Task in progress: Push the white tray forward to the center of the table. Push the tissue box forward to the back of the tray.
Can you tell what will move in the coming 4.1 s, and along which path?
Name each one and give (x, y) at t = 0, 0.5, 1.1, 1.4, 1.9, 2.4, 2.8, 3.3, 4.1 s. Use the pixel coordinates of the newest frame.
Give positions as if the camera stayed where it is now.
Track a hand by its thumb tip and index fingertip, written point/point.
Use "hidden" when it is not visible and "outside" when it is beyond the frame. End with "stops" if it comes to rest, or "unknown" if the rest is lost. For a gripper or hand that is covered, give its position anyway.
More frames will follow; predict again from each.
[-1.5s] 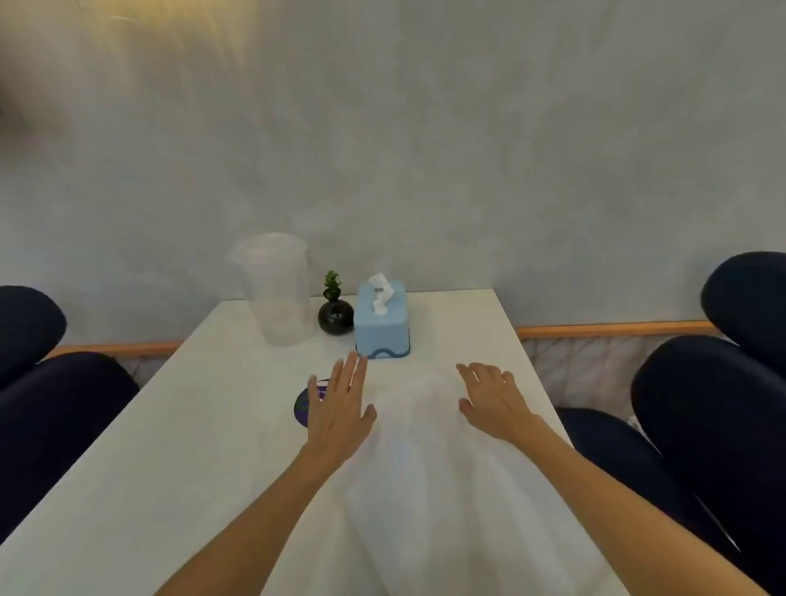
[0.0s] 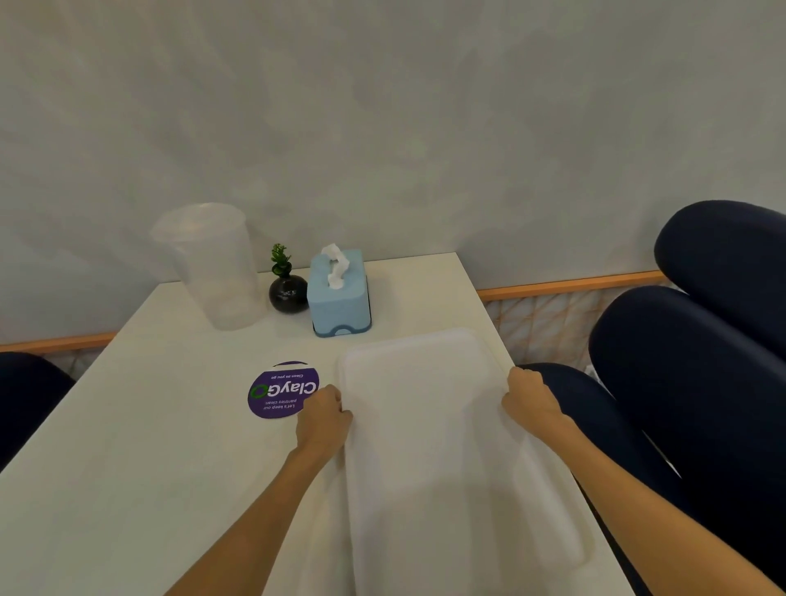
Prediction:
light blue tissue box: (339, 292) (339, 292) (339, 292) (339, 292) (339, 292) (367, 297) (376, 298) (400, 272) (403, 257)
left hand: (344, 410)/(341, 404) (342, 414)/(337, 403) (324, 376)/(317, 371) (299, 316)/(284, 314) (322, 277)/(312, 285) (336, 273)/(331, 279) (342, 290)/(340, 304) (369, 260)/(366, 258) (372, 241)/(366, 251)
right hand: (509, 388)/(512, 381) (509, 398)/(511, 393) (483, 356)/(485, 349) (428, 321)/(427, 313) (383, 277)/(386, 273) (377, 251)/(387, 250) (396, 262)/(406, 270) (426, 260)/(434, 247) (430, 242)/(437, 234)

